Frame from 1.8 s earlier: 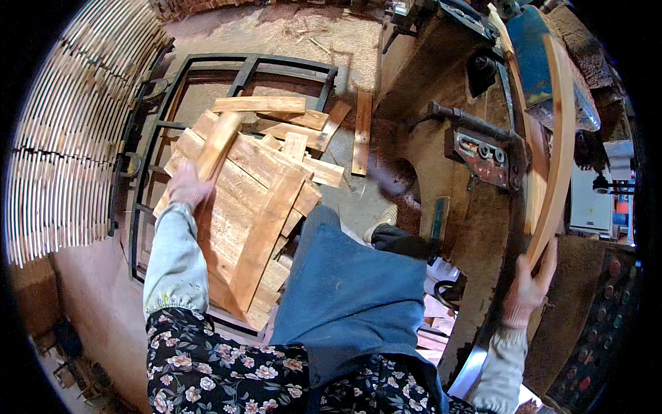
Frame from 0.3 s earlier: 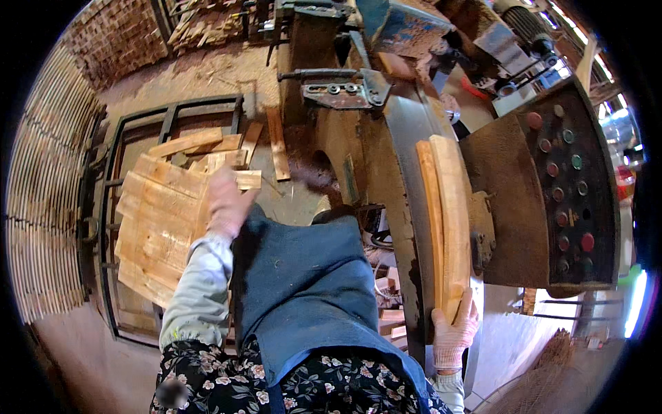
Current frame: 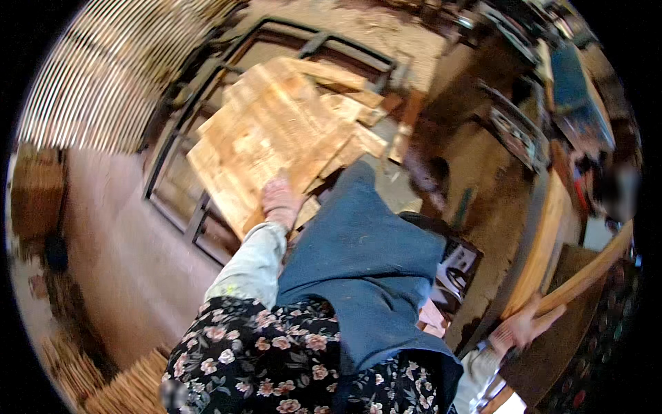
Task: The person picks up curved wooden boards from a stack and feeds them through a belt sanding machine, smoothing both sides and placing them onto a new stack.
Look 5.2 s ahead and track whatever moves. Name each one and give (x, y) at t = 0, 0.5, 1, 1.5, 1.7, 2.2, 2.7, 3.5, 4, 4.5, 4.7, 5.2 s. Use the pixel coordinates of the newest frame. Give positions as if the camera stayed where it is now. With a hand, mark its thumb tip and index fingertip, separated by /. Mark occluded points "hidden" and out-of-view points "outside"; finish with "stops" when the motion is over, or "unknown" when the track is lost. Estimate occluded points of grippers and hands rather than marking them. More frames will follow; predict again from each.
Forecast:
wooden board: (541, 243) (581, 193) hidden hidden hidden hidden hidden hidden hidden hidden hidden hidden
wooden board: (588, 274) (599, 357) outside hidden hidden hidden hidden hidden hidden hidden hidden hidden
wooden board: hidden hidden hidden (285, 134) (470, 236) (507, 293) (561, 199) hidden hidden hidden hidden hidden
wooden board: (305, 171) (303, 160) (300, 146) (296, 129) (485, 236) (528, 310) (620, 178) (563, 216) (574, 170) hidden hidden hidden
wooden board: hidden hidden hidden hidden hidden (229, 188) (234, 192) (259, 155) (513, 210) (546, 251) (556, 205) (564, 161)
wooden board: hidden hidden hidden hidden hidden (251, 172) (251, 172) (271, 134) (518, 200) (586, 269) (618, 198) (526, 295)
wooden board: hidden hidden hidden hidden hidden hidden (280, 129) (280, 129) (280, 129) (280, 129) (272, 135) (290, 118)
left hand: (304, 196)/(281, 170) (255, 188)/(245, 198) (333, 157)/(323, 153) (333, 106)/(335, 106) (456, 192)/(461, 184) (349, 147)/(339, 144) (248, 165)/(242, 171) (243, 127)/(245, 127) (520, 247)/(515, 236) (285, 140)/(272, 140) (279, 138)/(274, 144) (292, 119)/(282, 130)
right hand: (541, 297)/(561, 306) (529, 358)/(550, 380) outside (483, 374)/(507, 378) (422, 335)/(486, 316) (454, 371)/(492, 368) (568, 229)/(594, 232) (528, 271)/(542, 260) (472, 321)/(523, 301) (518, 322)/(545, 327) (563, 241)/(584, 245) (471, 365)/(494, 362)

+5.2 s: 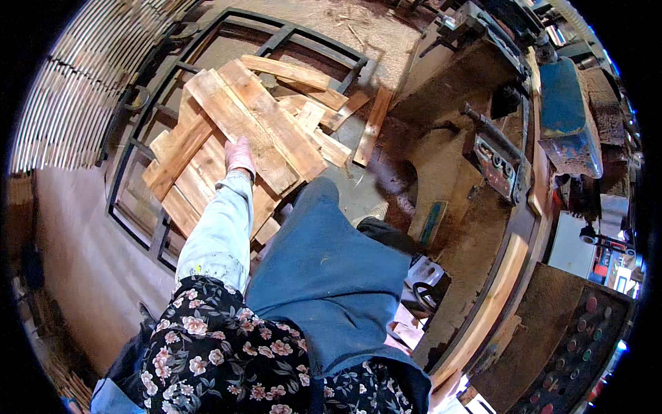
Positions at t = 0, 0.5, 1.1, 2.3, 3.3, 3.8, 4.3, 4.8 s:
wooden board: (491, 305) (531, 225) hidden hidden hidden hidden hidden hidden
wooden board: (240, 135) (264, 138) (486, 320) hidden hidden hidden hidden hidden
wooden board: (259, 126) (280, 131) (500, 321) (510, 278) (541, 163) hidden hidden hidden
wooden board: (181, 155) (181, 155) (181, 155) (217, 166) (476, 321) (524, 237) hidden hidden
wooden board: hidden hidden hidden (226, 159) (498, 316) (588, 218) (483, 309) (536, 223)
wooden board: hidden hidden hidden hidden (173, 217) (173, 217) (176, 211) (180, 205)
wooden board: hidden hidden hidden (266, 204) (266, 204) (271, 191) (190, 213) (189, 189)
left hand: (245, 131)/(235, 141) (286, 136)/(291, 135) (364, 171)/(381, 156) (231, 157)/(226, 158) (279, 174)/(277, 158) (266, 222)/(245, 196) (193, 210)/(185, 215) (175, 182)/(187, 176)
right hand: (437, 378)/(459, 374) (516, 258)/(528, 244) (424, 383)/(461, 381) (464, 353)/(483, 344) (423, 385)/(455, 384) (529, 264)/(554, 263) (422, 387)/(440, 382) (506, 260)/(523, 253)

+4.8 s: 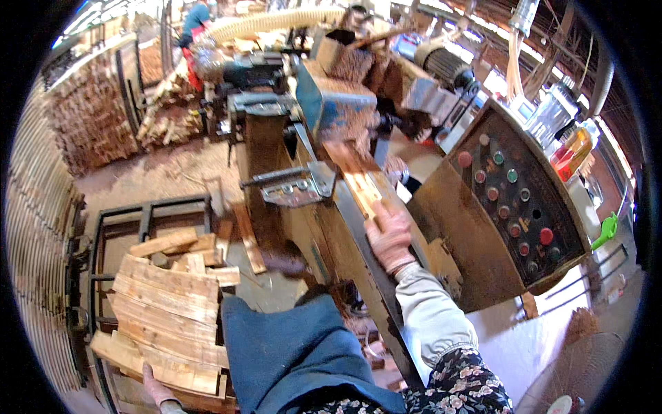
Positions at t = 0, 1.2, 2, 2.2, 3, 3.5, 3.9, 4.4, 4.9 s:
wooden board: (155, 373) (378, 200) hidden hidden hidden hidden hidden hidden hidden
wooden board: (155, 362) (414, 149) (383, 220) (362, 196) hidden hidden hidden hidden hidden
wooden board: (165, 342) (170, 362) (171, 352) (162, 328) (414, 250) (367, 184) hidden hidden hidden
wooden board: (165, 323) (165, 323) (158, 341) (147, 330) (447, 235) (392, 137) (406, 254) (351, 201) hidden
wooden board: (165, 305) (165, 305) (165, 305) (165, 305) (165, 305) (160, 315) (163, 307) (181, 281) (419, 270)
wooden board: (168, 290) (168, 290) (168, 290) (168, 290) (168, 290) (168, 290) (168, 290) (191, 264) (421, 259)
left hand: (144, 363)/(150, 357) (171, 365)/(174, 372) (165, 342)/(167, 347) (159, 322)/(162, 320) (180, 317)/(176, 324) (162, 320)/(165, 322) (170, 305)/(171, 311) (212, 277)/(212, 275) (293, 273)/(285, 256)
right hand: (369, 225)/(375, 208) (401, 218)/(427, 197) (411, 257)/(413, 240) (377, 223)/(378, 204) (436, 325)/(461, 299) (394, 238)/(412, 209) (427, 334)/(433, 314) (335, 249)/(331, 223) (441, 329)/(456, 300)

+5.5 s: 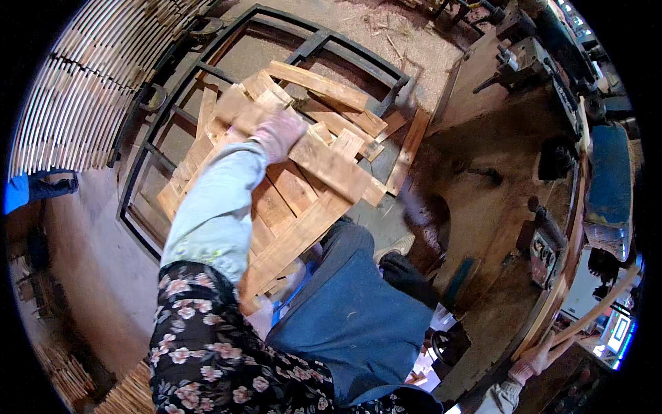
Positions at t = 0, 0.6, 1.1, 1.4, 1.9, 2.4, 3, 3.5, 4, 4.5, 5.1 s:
wooden board: (600, 307) (495, 375) (561, 319) (581, 307) hidden hidden hidden hidden hidden hidden hidden
wooden board: hidden hidden (384, 234) (536, 327) (531, 338) (563, 267) hidden hidden hidden hidden hidden
wooden board: (300, 145) (244, 163) (401, 246) (540, 311) (551, 370) (590, 303) (541, 309) hidden hidden hidden hidden
wooden board: (188, 254) (188, 254) (188, 254) (188, 254) (188, 254) (188, 254) (208, 258) (515, 325) (524, 341) (575, 310) hidden
wooden board: (295, 238) (295, 238) (295, 238) (295, 238) (295, 226) (208, 231) (208, 246) (535, 322) (542, 372) (592, 321) (549, 342)
wooden board: hidden hidden hidden hidden hidden (239, 222) (239, 222) hidden hidden hidden (218, 190)
left hand: (286, 143)/(295, 125) (254, 189)/(230, 177) (397, 253)/(397, 237) (505, 358)/(520, 314) (291, 259)/(268, 227) (238, 247)/(212, 247) (203, 239)/(205, 232) (483, 361)/(489, 350) (305, 172)/(300, 162) (303, 163)/(299, 159) (204, 174)/(214, 164)
right hand: (551, 340)/(567, 339) outside (525, 325)/(544, 310) (441, 402)/(491, 377) (486, 400)/(507, 402) (504, 375)/(528, 369) (524, 343)/(539, 332) (442, 397)/(492, 390) (460, 397)/(488, 406) (503, 356)/(532, 362) (493, 369)/(508, 363)

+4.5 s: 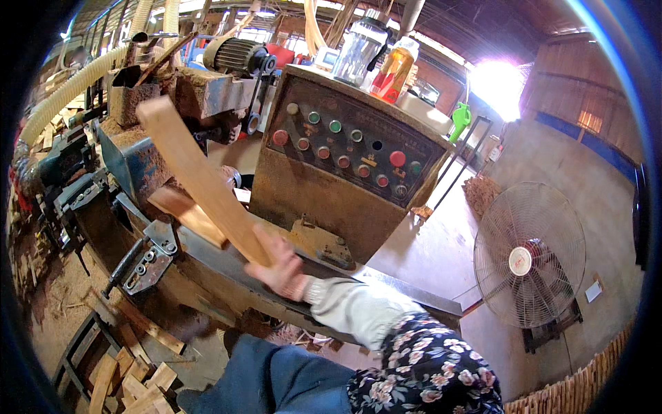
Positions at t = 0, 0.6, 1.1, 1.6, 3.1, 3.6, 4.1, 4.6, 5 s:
wooden board: (202, 176) (218, 234) (177, 219) hidden hidden hidden hidden hidden hidden
wooden board: hidden outside (198, 295) (272, 237) hidden hidden hidden hidden hidden
wooden board: hidden outside (197, 288) (296, 186) (175, 240) hidden hidden hidden hidden
wooden board: outside outside outside outside (141, 348) (288, 253) (195, 218) hidden hidden
wooden board: outside outside outside outside (154, 316) (249, 264) (161, 219) (236, 276) (195, 240)
wooden board: outside outside outside outside outside (132, 413) outside outside outside
right hand: (256, 271)/(264, 228) (275, 275)/(266, 260) (303, 334)/(280, 288) (337, 270)/(345, 236) (253, 338)/(212, 298) (359, 296)/(364, 259) (235, 221)/(237, 187) (355, 288)/(346, 268) (242, 241)/(231, 225)

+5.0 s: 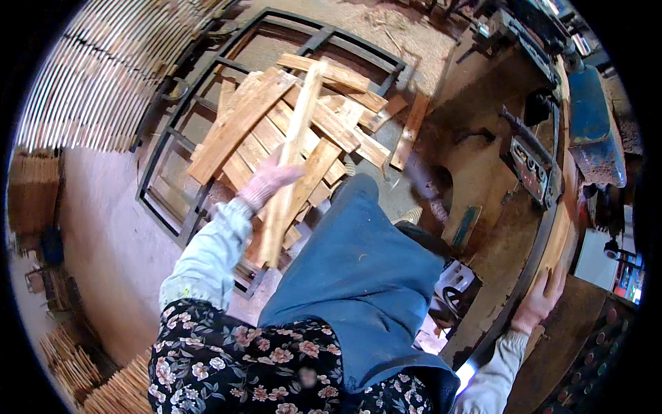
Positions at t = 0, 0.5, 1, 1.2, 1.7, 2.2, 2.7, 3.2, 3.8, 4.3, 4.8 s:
wooden board: (288, 166) (532, 288) (543, 278) (559, 250) hidden hidden hidden hidden hidden hidden hidden
wooden board: (295, 155) (541, 298) (579, 310) (599, 267) (514, 332) (554, 247) hidden hidden hidden hidden hidden
wooden board: (240, 124) (240, 124) (240, 124) (240, 124) (240, 124) (262, 139) (553, 213) (539, 295) (570, 204) hidden hidden
wooden board: (313, 174) (313, 174) (301, 189) (296, 180) (246, 100) (269, 138) (569, 214) (566, 335) (570, 278) (555, 247) (586, 231)
wooden board: hidden hidden hidden hidden (265, 198) (265, 198) (265, 198) (265, 198) (265, 198) (242, 179) (410, 131)
wooden board: hidden hidden hidden hidden hidden (231, 127) (231, 127) (245, 114) (241, 149) (246, 168) (480, 161)
left hand: (306, 172)/(296, 147) (517, 239)/(514, 208) (296, 227)/(273, 198) (284, 209)/(266, 178) (244, 140)/(226, 111) (276, 136)/(275, 139) (518, 254)/(503, 185) (248, 141)/(233, 129) (254, 170)/(239, 173) (251, 181)/(247, 180) (427, 179)/(428, 170)
right hand: (540, 274)/(555, 262) (460, 377)/(504, 357) (513, 350)/(534, 352) (553, 297)/(569, 303) (451, 388)/(478, 388) (548, 291)/(560, 283) (470, 346)/(517, 315) (491, 373)/(516, 377) (506, 336)/(533, 333) (519, 308)/(544, 296) (448, 300)/(499, 261)

